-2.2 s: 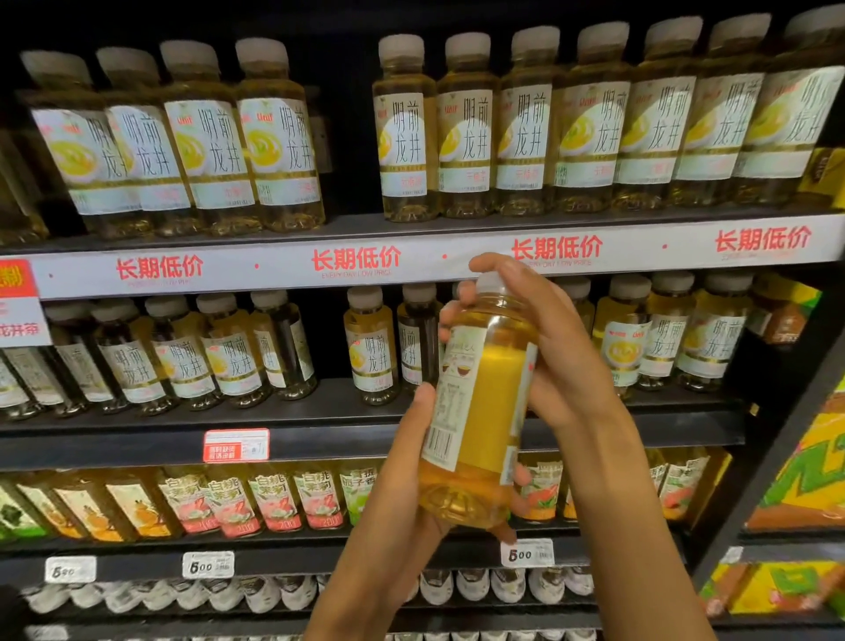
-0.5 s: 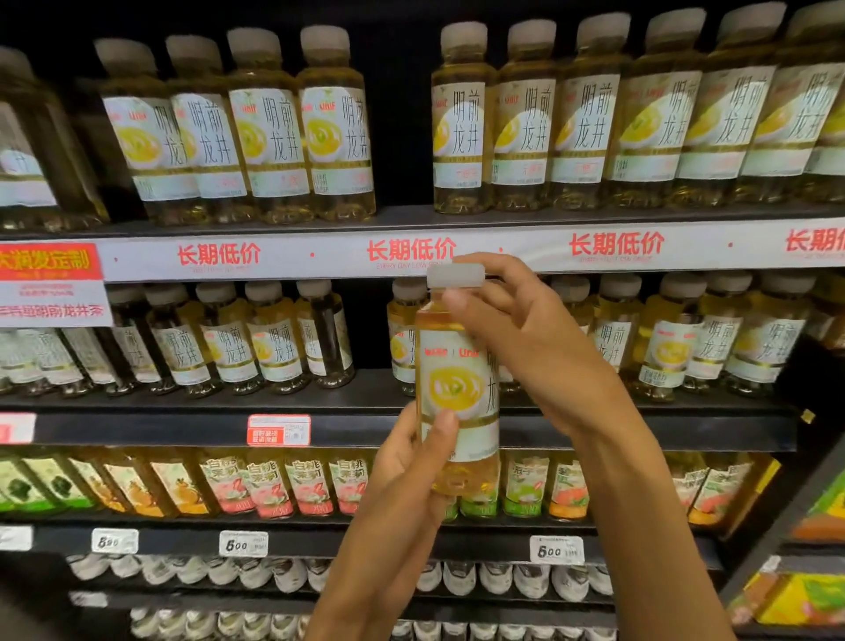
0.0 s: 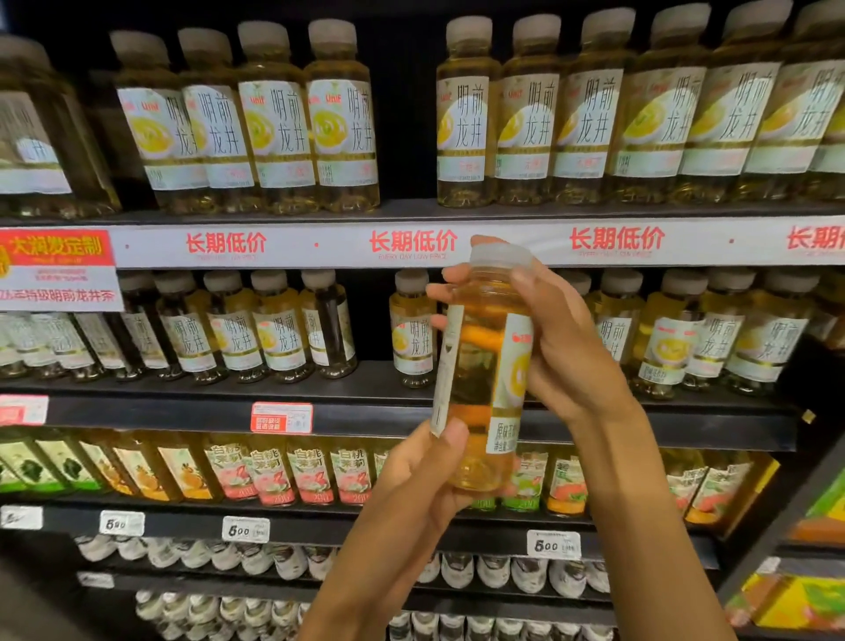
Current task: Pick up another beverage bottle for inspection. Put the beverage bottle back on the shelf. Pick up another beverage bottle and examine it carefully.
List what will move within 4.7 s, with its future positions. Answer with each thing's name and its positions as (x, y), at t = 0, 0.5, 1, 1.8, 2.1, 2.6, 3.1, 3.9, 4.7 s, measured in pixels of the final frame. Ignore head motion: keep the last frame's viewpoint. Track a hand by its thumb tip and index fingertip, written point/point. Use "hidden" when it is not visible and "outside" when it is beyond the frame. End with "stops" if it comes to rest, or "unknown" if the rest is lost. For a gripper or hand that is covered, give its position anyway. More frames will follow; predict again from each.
yellow tea bottle with white cap: (485, 370) (513, 362) (501, 365) (486, 360) (496, 343) (473, 183) (422, 111) (409, 122) (406, 120)
left hand: (480, 428)/(495, 404) (492, 424)/(505, 390) (529, 469)/(491, 378) (490, 437)/(472, 369) (495, 424)/(481, 377) (497, 280)/(430, 229) (446, 192)/(395, 155) (426, 191)/(374, 141) (431, 177)/(424, 151)
right hand: (491, 263)/(463, 253) (529, 266)/(500, 235) (489, 286)/(486, 228) (484, 301)/(497, 215) (509, 264)/(500, 197) (456, 110)/(489, 42) (388, 60)/outside (400, 72)/(431, 8) (456, 44)/(474, 79)

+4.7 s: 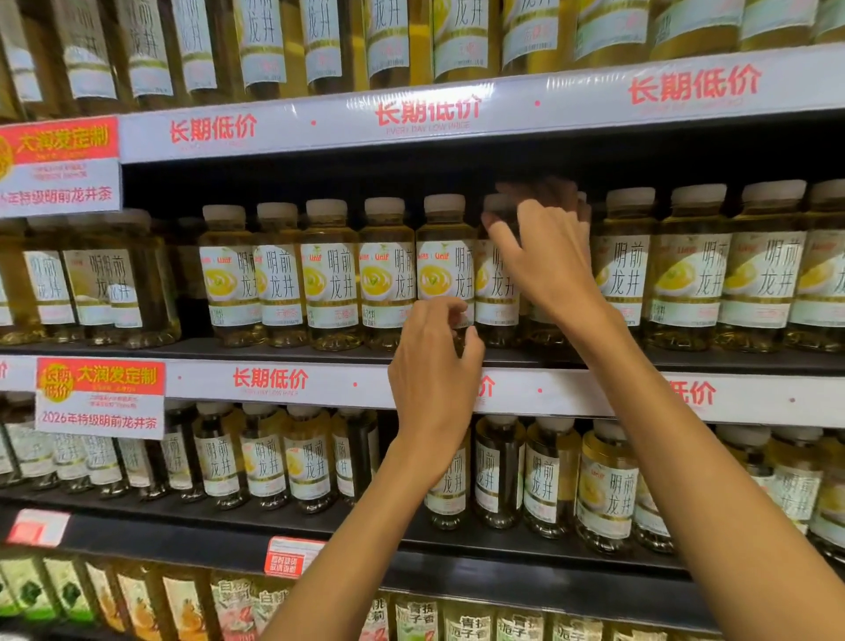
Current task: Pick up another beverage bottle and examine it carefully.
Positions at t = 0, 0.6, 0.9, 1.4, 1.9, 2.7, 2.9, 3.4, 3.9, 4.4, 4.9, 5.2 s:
yellow tea bottle with white cap: (498, 270) (526, 275) (567, 305) (558, 535) outside outside outside outside outside outside outside outside
left hand: (469, 324)/(462, 301) (526, 348)/(489, 285) (574, 391)/(531, 322) (556, 551)/(599, 559) (506, 627)/outside outside outside outside outside outside outside outside
right hand: (492, 213)/(507, 238) (511, 238)/(536, 195) (577, 219)/(573, 187) (573, 391)/(533, 376) (594, 533)/(537, 500) (590, 551)/(563, 525) (596, 533)/(546, 494) (633, 535)/(593, 496) (639, 533)/(598, 497) (625, 533)/(587, 495) (620, 535)/(580, 494) (568, 518)/(550, 520)

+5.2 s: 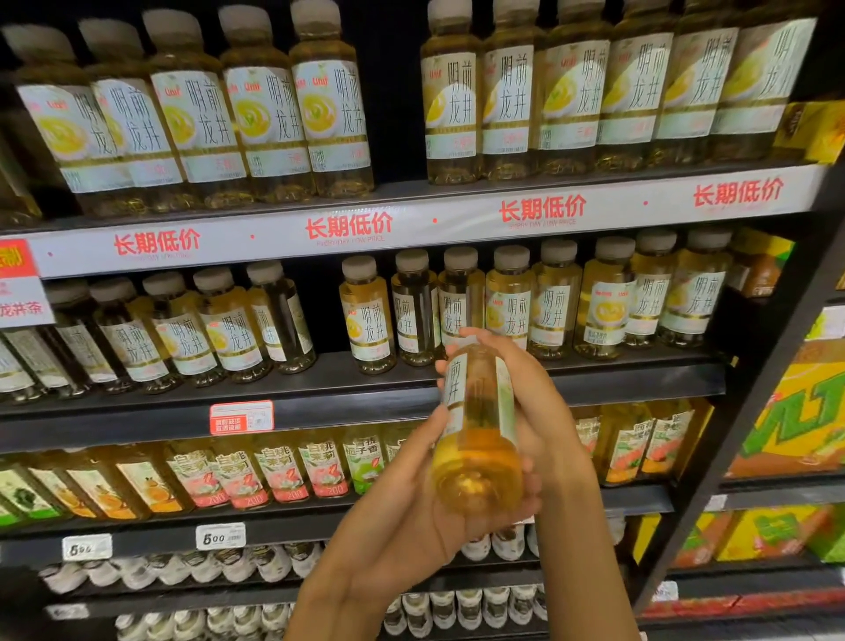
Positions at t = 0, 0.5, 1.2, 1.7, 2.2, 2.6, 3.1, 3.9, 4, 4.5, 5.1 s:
yellow tea bottle with white cap: (477, 426) (468, 418) (460, 406) (445, 375) (451, 352) (435, 349) (444, 370) (450, 356) (458, 363) stops
left hand: (466, 406)/(527, 443) (447, 419)/(494, 433) (483, 507)/(482, 427) (474, 431)/(462, 385) (476, 406)/(474, 366) (476, 402)/(456, 362) (484, 415)/(479, 375) (491, 419)/(476, 381) (497, 431)/(484, 387) (499, 437)/(482, 391) (483, 425)/(483, 385)
right hand: (467, 330)/(451, 334) (491, 324)/(470, 319) (448, 330)/(445, 292) (420, 293)/(423, 266) (416, 278)/(418, 251) (406, 271)/(407, 252) (414, 284)/(401, 267) (421, 272)/(422, 256) (426, 271)/(425, 261) (441, 270)/(429, 265) (444, 260)/(421, 265)

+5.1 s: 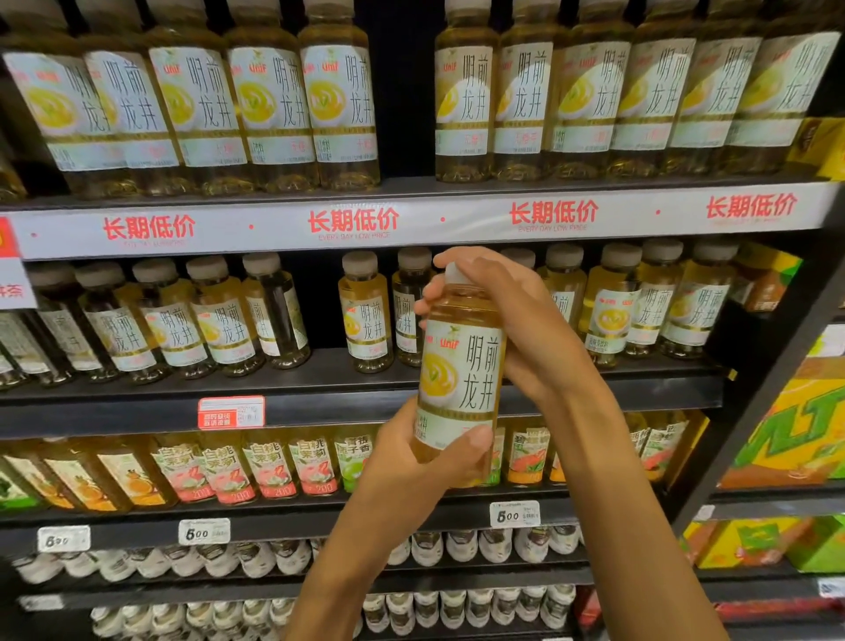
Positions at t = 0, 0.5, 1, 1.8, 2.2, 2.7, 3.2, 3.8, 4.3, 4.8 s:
yellow tea bottle with white cap: (461, 374) (466, 375) (466, 375) (460, 368) (460, 374) (449, 381) (449, 367) (450, 343) (482, 338) (458, 357)
left hand: (488, 437)/(487, 393) (495, 429)/(507, 399) (485, 443)/(498, 413) (481, 438)/(471, 396) (458, 419)/(487, 397) (423, 414)/(456, 385) (470, 410)/(471, 380) (494, 422)/(448, 357) (494, 415)/(469, 350) (482, 395)/(472, 368)
right hand: (453, 261)/(428, 265) (467, 243)/(428, 260) (474, 243)/(439, 255) (489, 237)/(443, 256) (464, 256)/(431, 251) (461, 244)/(420, 249) (472, 234)/(431, 238) (460, 254)/(448, 227) (479, 245)/(467, 228) (454, 253)/(427, 233)

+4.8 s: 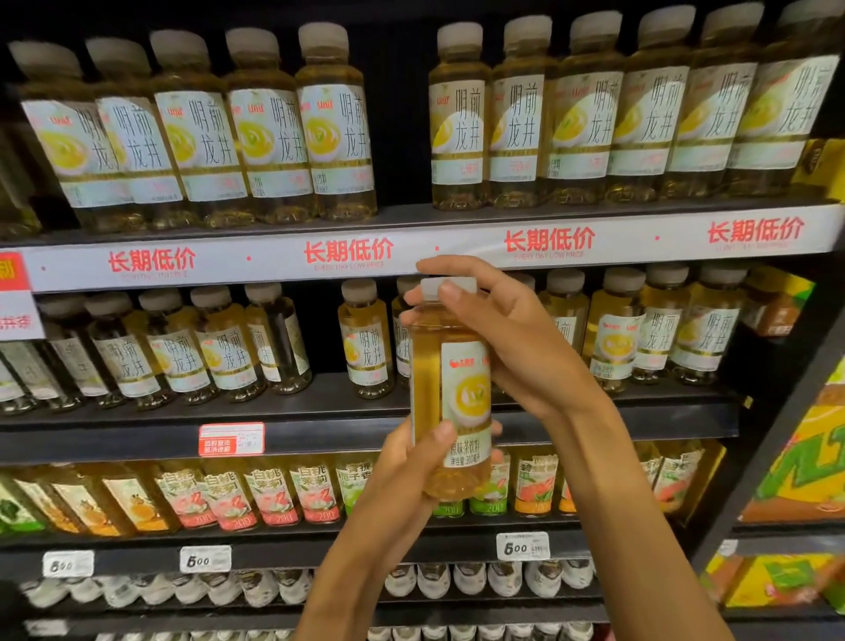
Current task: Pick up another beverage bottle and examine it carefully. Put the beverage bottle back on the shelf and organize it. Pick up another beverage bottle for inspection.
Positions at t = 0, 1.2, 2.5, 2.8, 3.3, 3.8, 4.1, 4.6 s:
yellow tea bottle with white cap: (450, 390) (414, 125) (395, 123) stops
yellow tea bottle with white cap: (459, 119) hidden (454, 114) (470, 100) (493, 118) (468, 360) (449, 394) (437, 406)
left hand: (473, 431)/(469, 398) (451, 216)/(379, 127) (432, 193)/(408, 125) (459, 206)/(428, 131) (515, 233)/(464, 155) (485, 424)/(483, 373) (420, 429)/(479, 413) (403, 405)/(480, 424)
right hand: (443, 286)/(418, 265) (414, 23)/outside (439, 42)/(466, 75) (467, 67)/(502, 2) (527, 25)/outside (485, 234)/(453, 219) (469, 257)/(426, 252) (465, 271)/(423, 272)

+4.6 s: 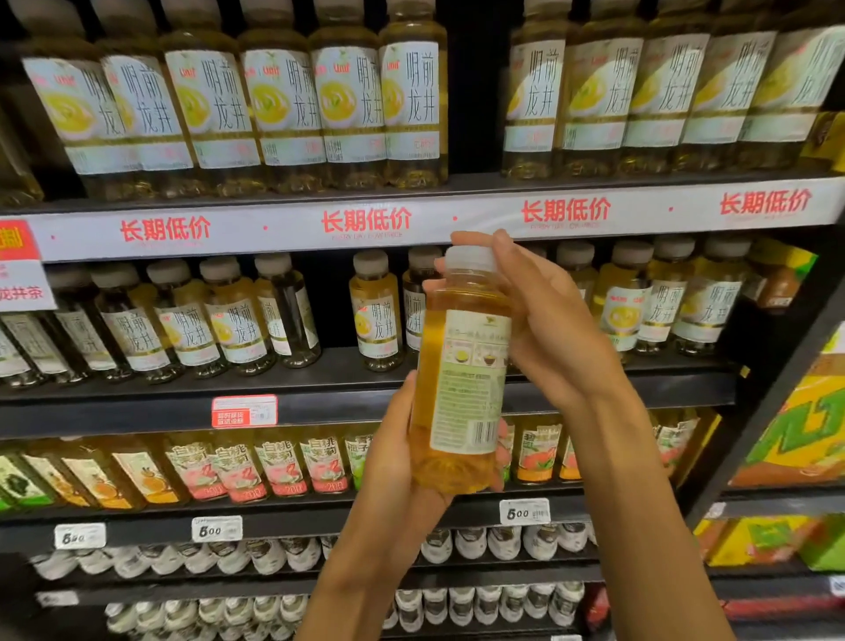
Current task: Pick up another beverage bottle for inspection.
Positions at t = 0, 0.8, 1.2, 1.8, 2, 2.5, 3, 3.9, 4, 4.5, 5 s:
yellow tea bottle with white cap: (462, 370) (456, 366) (454, 358) (468, 366) (473, 362) (488, 378) (480, 366) (477, 364) (472, 364) (493, 368) (469, 373)
left hand: (425, 371)/(500, 390) (407, 361)/(471, 373) (410, 351)/(465, 355) (437, 349)/(501, 368) (443, 352)/(495, 370) (451, 373)/(486, 389) (484, 390)/(520, 398) (511, 428)/(488, 354) (508, 421)/(475, 340) (530, 445)/(515, 371) (420, 366)/(498, 376)
right hand: (492, 238)/(448, 239) (463, 233)/(429, 230) (462, 231)/(425, 227) (464, 243)/(433, 246) (471, 242)/(450, 239) (484, 270)/(453, 283) (478, 258)/(461, 245) (466, 323)/(434, 286) (457, 361)/(428, 302) (479, 232)/(449, 237) (471, 246)/(441, 226)

